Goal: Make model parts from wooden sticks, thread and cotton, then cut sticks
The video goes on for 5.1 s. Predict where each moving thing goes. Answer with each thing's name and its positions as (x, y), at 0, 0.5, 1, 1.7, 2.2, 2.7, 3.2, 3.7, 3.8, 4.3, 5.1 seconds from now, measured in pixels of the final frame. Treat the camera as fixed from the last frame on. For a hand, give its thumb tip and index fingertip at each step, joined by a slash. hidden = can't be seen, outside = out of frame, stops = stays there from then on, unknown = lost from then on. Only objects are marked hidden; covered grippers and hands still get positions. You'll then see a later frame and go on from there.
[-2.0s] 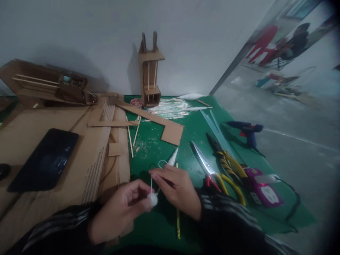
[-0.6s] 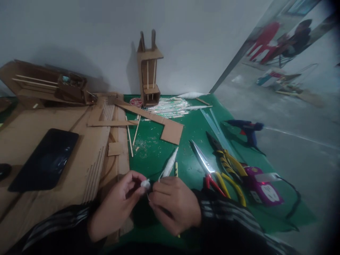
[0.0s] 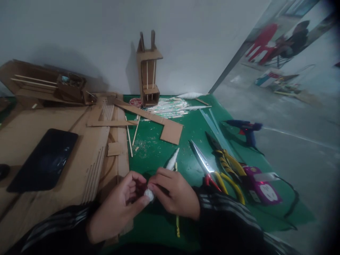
white thread-wound cotton head on a stick: (149, 195) (143, 183) (145, 185) (150, 195) (147, 185) (145, 183) (143, 181) (146, 188) (147, 189) (147, 188) (142, 182)
wooden stick spool of white thread: (171, 164) (167, 170) (167, 173) (162, 168) (163, 166) (163, 166) (159, 173) (157, 172) (159, 168) stops
left hand: (149, 193)/(147, 185) (142, 182)/(147, 177) (145, 185)/(146, 184) (150, 194)/(147, 185) (145, 189)/(147, 180) (143, 184)/(147, 176) (143, 183)/(144, 179) (147, 190)/(146, 182) (147, 191)/(142, 181) (145, 191)/(152, 181) (142, 184)/(145, 179)
right hand: (151, 185)/(149, 189) (149, 190)/(148, 197) (153, 201)/(153, 206) (151, 186)/(148, 187) (152, 177)/(148, 181) (149, 186)/(150, 193) (152, 198)/(149, 201) (151, 188)/(149, 188) (151, 187)/(148, 186) (152, 178)/(147, 181) (153, 195)/(147, 195)

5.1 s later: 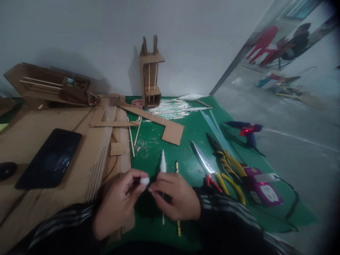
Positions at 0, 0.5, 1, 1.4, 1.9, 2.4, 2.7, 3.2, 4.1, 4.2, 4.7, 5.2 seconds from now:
white thread-wound cotton head on a stick: (144, 181) (149, 191) (150, 189) (150, 188) (147, 184) (150, 190) (151, 191) (150, 187) (147, 183) (149, 185) (151, 191) (150, 189)
wooden stick spool of white thread: (163, 169) (175, 168) (175, 165) (175, 165) (174, 171) (182, 170) (181, 170) (181, 170) (185, 176) (189, 177) hidden hidden
left hand: (144, 183)/(147, 178) (150, 192)/(148, 188) (149, 193)/(154, 182) (148, 191)/(153, 183) (147, 186)/(146, 182) (150, 192)/(150, 187) (151, 193)/(149, 183) (147, 190)/(154, 183) (145, 186)/(148, 182) (146, 188)/(150, 183) (150, 191)/(147, 181) (148, 193)/(155, 188)
right hand: (155, 193)/(149, 193) (155, 190)/(148, 187) (155, 179)/(147, 180) (153, 182)/(150, 189) (156, 197)/(155, 202) (158, 189)/(155, 191) (156, 182)/(152, 182) (154, 181)/(150, 185) (156, 197)/(155, 200) (157, 193)/(155, 197) (154, 183)/(151, 182) (154, 179)/(149, 181)

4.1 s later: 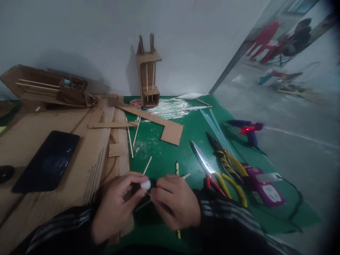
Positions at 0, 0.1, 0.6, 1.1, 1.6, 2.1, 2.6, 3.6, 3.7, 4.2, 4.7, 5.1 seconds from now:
white thread-wound cotton head on a stick: (146, 185) (147, 186) (149, 193) (148, 191) (143, 183) (146, 186) (148, 191) (145, 186) (144, 184) (144, 184) (147, 190) (150, 196)
wooden stick spool of white thread: (183, 178) (188, 179) hidden hidden hidden hidden (146, 179) hidden hidden (153, 184) (160, 213) (160, 218)
left hand: (143, 188)/(146, 183) (144, 190)/(148, 185) (148, 193)/(145, 183) (146, 195)/(153, 190) (141, 186)/(143, 179) (145, 189)/(148, 182) (147, 193)/(147, 189) (142, 190)/(146, 181) (142, 187)/(144, 178) (143, 187)/(147, 182) (146, 192)/(144, 183) (148, 198)/(154, 196)
right hand: (154, 199)/(153, 202) (155, 196)/(153, 199) (152, 185)/(149, 184) (152, 181)/(148, 183) (148, 193)/(149, 196) (155, 196)/(151, 199) (154, 187)/(150, 189) (149, 188)/(147, 191) (149, 190)/(149, 193) (154, 195)/(151, 196) (155, 188)/(149, 186) (153, 185)/(146, 182)

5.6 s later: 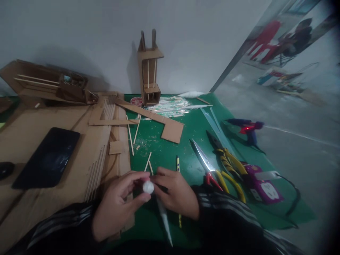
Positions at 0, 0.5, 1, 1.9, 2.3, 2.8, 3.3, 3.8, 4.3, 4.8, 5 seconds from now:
white thread-wound cotton head on a stick: (148, 187) (155, 187) (152, 188) (151, 181) (151, 182) (150, 185) (151, 183) (150, 185) stops
wooden stick spool of white thread: (163, 211) (163, 211) (163, 211) (163, 211) (153, 211) stops
left hand: (147, 192)/(150, 181) (145, 189)/(152, 186) (148, 192)/(145, 189) (134, 180)/(138, 173) (139, 184)/(142, 182) (141, 187)/(144, 195) (142, 185)/(139, 198) (148, 187)/(149, 182) (148, 189)/(151, 185) (148, 189)/(142, 189) (147, 191)/(147, 174)
right hand: (150, 185)/(146, 186) (150, 192)/(152, 194) (150, 193)/(147, 189) (151, 186)/(149, 179) (151, 187)/(148, 180) (150, 190)/(145, 180) (150, 190)/(145, 178) (150, 191)/(143, 180) (149, 190)/(140, 178) (149, 194)/(147, 183) (151, 189)/(146, 186)

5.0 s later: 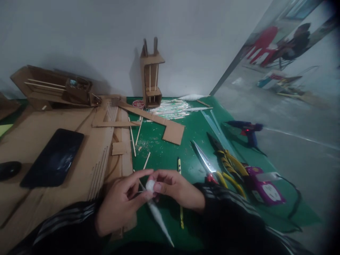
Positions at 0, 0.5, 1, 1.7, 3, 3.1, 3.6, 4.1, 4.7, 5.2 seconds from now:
white thread-wound cotton head on a stick: (151, 186) (148, 180) (146, 181) (150, 191) (147, 180) (147, 180) (149, 188) (151, 192) (148, 184) (146, 182)
wooden stick spool of white thread: (155, 211) (155, 211) (155, 211) (155, 211) (155, 211) (155, 211) (157, 203) (150, 177) (147, 179) (149, 175)
left hand: (150, 190)/(150, 174) (147, 184)/(150, 173) (145, 185)/(149, 175) (145, 192)/(152, 182) (147, 181)/(148, 176) (147, 182)/(148, 176) (147, 188)/(152, 183) (153, 191)/(154, 188) (149, 184)/(150, 180) (145, 184)/(149, 179)
right hand: (154, 187)/(149, 185) (152, 195)/(138, 182) (146, 195)/(144, 196) (148, 179)/(150, 185) (149, 192)/(149, 199) (147, 192)/(149, 201) (149, 179)/(150, 185) (153, 176)/(154, 182) (155, 186)/(154, 193) (148, 189)/(146, 199)

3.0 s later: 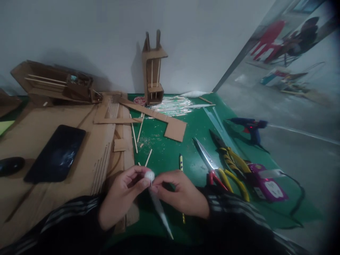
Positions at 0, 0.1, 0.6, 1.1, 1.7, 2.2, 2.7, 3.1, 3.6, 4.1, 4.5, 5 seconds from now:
white thread-wound cotton head on a stick: (150, 176) (150, 176) (152, 184) (154, 188) (151, 180) (149, 178) (150, 181) (150, 181) (150, 176) (151, 180) (140, 175) (142, 155)
wooden stick spool of white thread: (158, 205) (158, 205) (159, 199) (152, 174) (150, 175) (151, 171) (154, 171) (152, 171) (152, 171) (152, 172) (147, 168) (160, 165)
left hand: (150, 177)/(151, 172) (150, 178)/(150, 172) (150, 184)/(155, 179) (156, 187)/(156, 184) (152, 180)/(153, 176) (148, 180)/(151, 175) (149, 180)/(153, 174) (152, 180)/(152, 177) (149, 174)/(151, 168) (146, 177)/(150, 172) (142, 175)/(142, 174) (142, 153)/(144, 154)
right hand: (152, 188)/(152, 194) (150, 188)/(152, 196) (151, 176)/(152, 181) (156, 173)/(156, 178) (158, 182)/(157, 189) (150, 185)/(149, 195) (156, 171)/(155, 177) (157, 173)/(157, 179) (149, 190)/(147, 199) (150, 183)/(154, 191) (168, 167)/(171, 174) (184, 142)/(184, 150)

